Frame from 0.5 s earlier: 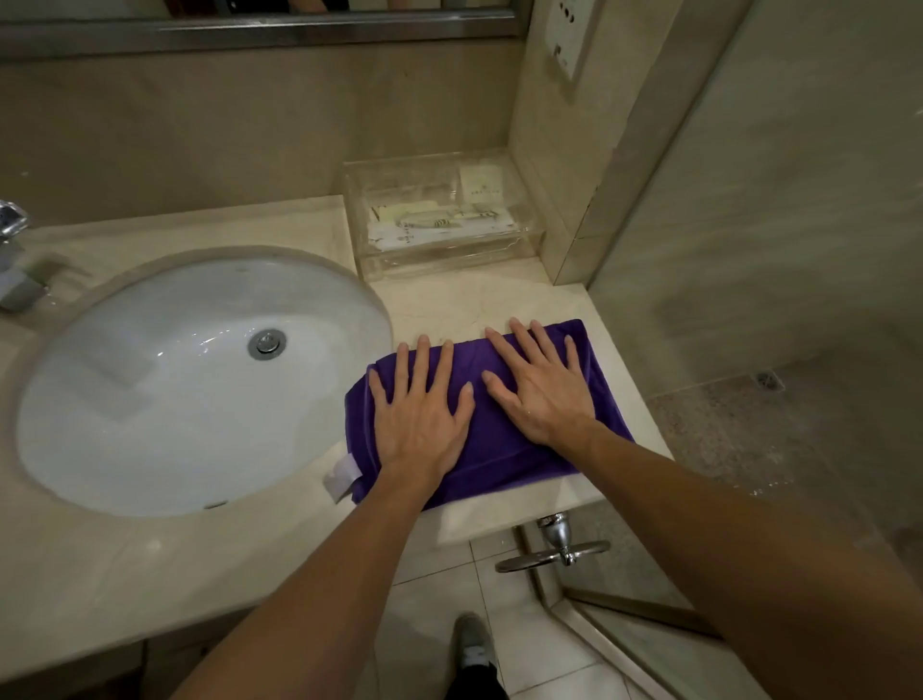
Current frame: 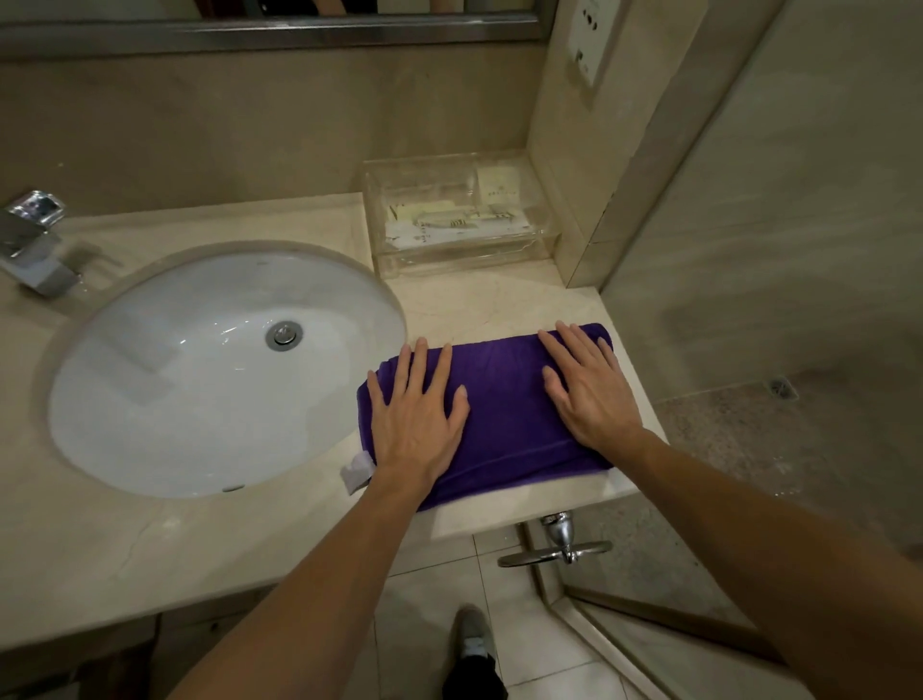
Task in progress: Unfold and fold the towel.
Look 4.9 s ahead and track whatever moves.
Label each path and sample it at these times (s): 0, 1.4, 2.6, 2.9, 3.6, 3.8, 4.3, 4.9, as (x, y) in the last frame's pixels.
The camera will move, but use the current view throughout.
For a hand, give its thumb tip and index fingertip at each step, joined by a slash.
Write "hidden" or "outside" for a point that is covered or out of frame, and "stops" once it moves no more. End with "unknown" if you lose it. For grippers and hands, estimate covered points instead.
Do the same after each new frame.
purple towel: (490, 413) (492, 426) (496, 423) (501, 424) (504, 426) (507, 424) (426, 451) (438, 438)
left hand: (457, 385)/(441, 346) (571, 486)/(582, 451) (529, 405)/(506, 358) (527, 406)/(504, 360) (528, 408)/(505, 358) (516, 408)/(493, 358) (323, 402)/(308, 346) (413, 344)/(410, 314)
right hand: (548, 364)/(545, 330) (589, 400)/(586, 364) (571, 369)/(606, 331) (568, 364)/(610, 354) (569, 369)/(596, 372) (569, 362)/(594, 355) (398, 390)/(412, 361) (446, 379)/(465, 351)

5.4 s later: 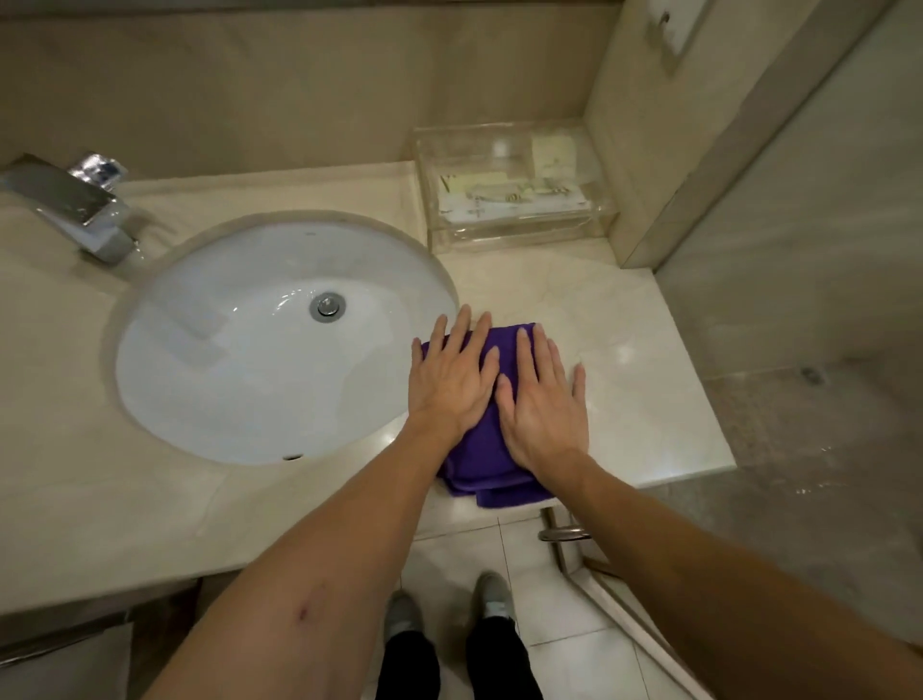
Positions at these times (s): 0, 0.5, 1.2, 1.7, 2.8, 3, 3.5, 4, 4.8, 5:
purple towel: (490, 414) (519, 407) (529, 394) (530, 395) (541, 421) (542, 417) (538, 424) (542, 435) (506, 154) (504, 148)
left hand: (491, 348)/(481, 313) (480, 353)/(469, 308) (506, 345)/(481, 321) (508, 355)/(486, 336) (522, 382)/(504, 367) (522, 377)/(512, 357) (530, 391)/(517, 370) (540, 421)/(510, 417) (503, 142)/(482, 143) (493, 122)/(482, 126)
right hand: (505, 375)/(526, 331) (536, 370)/(541, 339) (535, 355)/(525, 309) (530, 351)/(530, 326) (545, 371)/(532, 349) (544, 368)/(533, 346) (539, 380)/(532, 368) (543, 408)/(550, 391) (506, 133)/(516, 138) (511, 124)/(513, 126)

